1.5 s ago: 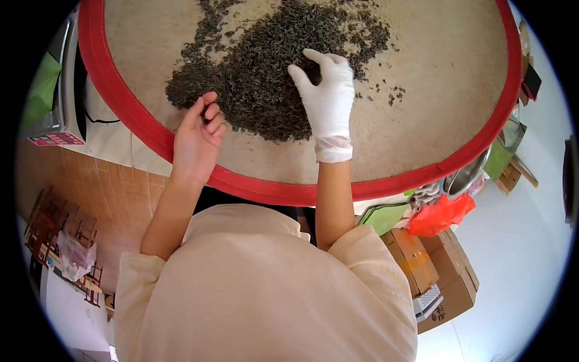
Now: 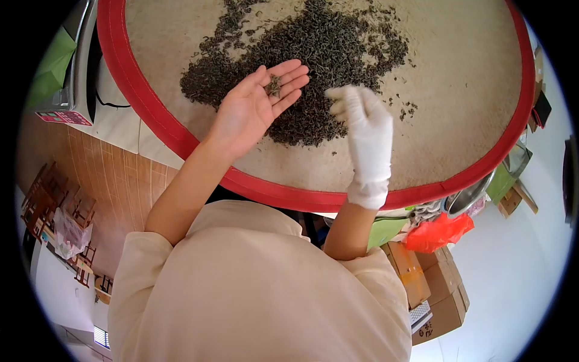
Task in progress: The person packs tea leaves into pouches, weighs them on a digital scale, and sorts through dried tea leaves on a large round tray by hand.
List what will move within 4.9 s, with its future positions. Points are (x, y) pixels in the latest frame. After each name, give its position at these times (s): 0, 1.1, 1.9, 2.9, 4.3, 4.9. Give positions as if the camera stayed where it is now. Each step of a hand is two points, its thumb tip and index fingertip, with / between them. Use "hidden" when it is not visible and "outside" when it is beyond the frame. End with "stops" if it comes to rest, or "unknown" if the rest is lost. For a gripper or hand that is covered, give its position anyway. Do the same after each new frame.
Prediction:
pile of dried tea leaves: (303, 68) (296, 80) (291, 74) (283, 65) (289, 74) (290, 77)
small handful of tea leaf bits: (273, 86) (202, 95) (198, 101) (192, 100) (198, 103) (205, 104)
left hand: (265, 64)/(295, 64) (194, 77)/(198, 89) (191, 83)/(199, 89) (189, 83)/(196, 87) (196, 85)/(205, 91) (201, 85)/(209, 91)
right hand: (344, 92)/(334, 92) (350, 130)/(350, 123) (335, 136)/(331, 130) (273, 128)/(280, 72) (327, 89)/(328, 71) (335, 82)/(341, 76)

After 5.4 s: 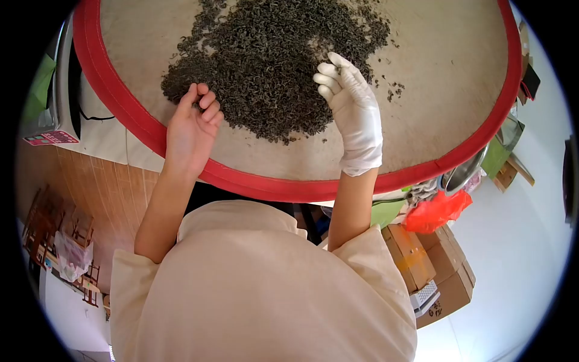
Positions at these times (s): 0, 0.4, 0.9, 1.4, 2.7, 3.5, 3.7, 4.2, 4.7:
small handful of tea leaf bits: (196, 104) (203, 110) (228, 125) (234, 131) (232, 131) (242, 133) (245, 131) (215, 130) hidden
left hand: (194, 86)/(202, 92) (200, 91)/(208, 97) (222, 107)/(233, 110) (230, 114)/(240, 117) (230, 116)/(240, 117) (237, 116)/(253, 115) (238, 114)/(253, 116) (207, 112)/(215, 115) unknown
right hand: (349, 68)/(330, 57) (347, 78)/(328, 62) (289, 133)/(283, 124) (331, 114)/(330, 104) (331, 112)/(323, 112) (323, 134)/(292, 104) (311, 138)/(297, 105) (331, 29)/(339, 18) (353, 38)/(345, 31)

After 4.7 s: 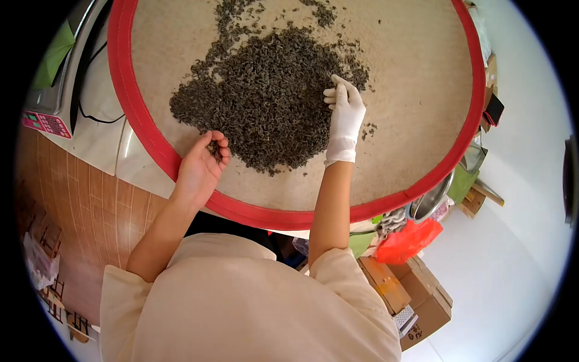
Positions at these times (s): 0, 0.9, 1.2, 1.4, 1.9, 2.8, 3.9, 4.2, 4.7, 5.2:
pile of dried tea leaves: (270, 98) (270, 98) (270, 98) (270, 98) (270, 98) (262, 106) (266, 110) stops
small handful of tea leaf bits: hidden hidden hidden (215, 146) (215, 146) (200, 146) (207, 138) (205, 140) (206, 138) (237, 144)
right hand: (341, 84)/(334, 77) (314, 87)/(312, 82) (322, 94)/(310, 77) (317, 100)/(309, 74) (317, 98)/(305, 74) (295, 133)/(285, 109) (293, 116)/(294, 108) (262, 109)/(262, 96) (270, 109)/(274, 105) (256, 145)/(252, 133)

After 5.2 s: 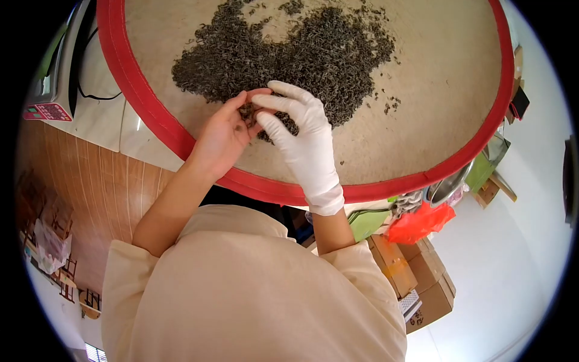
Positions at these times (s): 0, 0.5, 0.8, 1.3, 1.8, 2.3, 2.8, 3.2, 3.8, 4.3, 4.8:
small handful of tea leaf bits: (247, 113) (222, 116) (226, 117) (225, 121) (224, 122) (225, 124) (231, 127) (233, 128) (260, 118) (241, 116) (209, 122)
left hand: (243, 92)/(264, 93) (218, 98)/(235, 99) (221, 100)/(236, 101) (219, 104)/(233, 105) (219, 106)/(232, 107) (221, 107)/(232, 109) (227, 110)/(236, 111) (230, 110)/(239, 113) (258, 97)/(278, 99) (240, 99)/(254, 99) (211, 105)/(213, 115)
right hand: (267, 115)/(263, 101) (322, 110)/(315, 94) (346, 110)/(345, 96) (331, 115)/(338, 93) (344, 114)/(343, 105) (323, 112)/(326, 107) (297, 111)/(304, 100) (297, 106)/(300, 105) (302, 132)/(297, 123) (332, 116)/(333, 96) (379, 105)/(383, 91)

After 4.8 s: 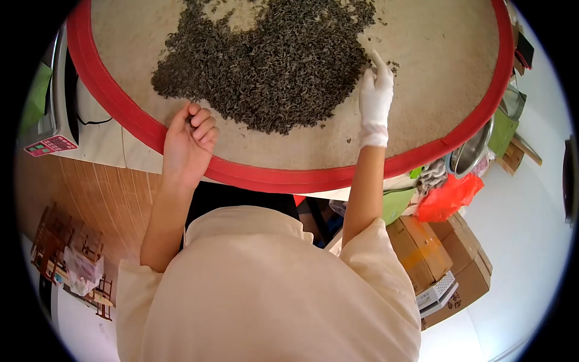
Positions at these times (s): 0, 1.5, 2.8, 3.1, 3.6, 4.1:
pile of dried tea leaves: (264, 65) (264, 65) (244, 62) (256, 74) (276, 75) (282, 68)
small handful of tea leaf bits: (190, 120) (215, 116) (194, 118) (183, 125) stops
left hand: (189, 104)/(191, 113) (213, 98)/(217, 106) (182, 101)/(193, 103) (172, 110)/(180, 112) (178, 106)/(186, 108) (179, 109)/(183, 110)
right hand: (372, 70)/(372, 54) (318, 99)/(295, 96) (209, 31)/(201, 0) (205, 70)/(186, 48) (322, 78)/(315, 52) (240, 113)/(230, 66)

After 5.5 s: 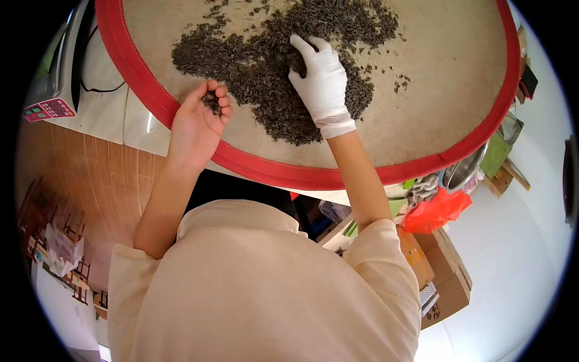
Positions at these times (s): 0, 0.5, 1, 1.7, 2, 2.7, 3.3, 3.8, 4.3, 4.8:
pile of dried tea leaves: (288, 77) (295, 77) (294, 79) (308, 66) (299, 70) (288, 66) (285, 50) (284, 65) (286, 82) (292, 84)
small handful of tea leaf bits: (212, 101) (213, 100) (222, 103) (221, 100) (213, 100) (204, 71) (206, 50) (197, 72) (204, 102) (215, 112)
left hand: (205, 86)/(211, 87) (205, 85)/(213, 87) (217, 85)/(223, 87) (215, 81)/(220, 86) (206, 80)/(210, 85) (198, 55)/(203, 61) (201, 36)/(205, 42) (190, 57)/(195, 58) (197, 86)/(203, 88) (210, 97)/(215, 98)
right hand: (294, 68)/(299, 38) (368, 95)/(364, 80) (351, 107)/(347, 89) (383, 62)/(386, 45) outside unknown

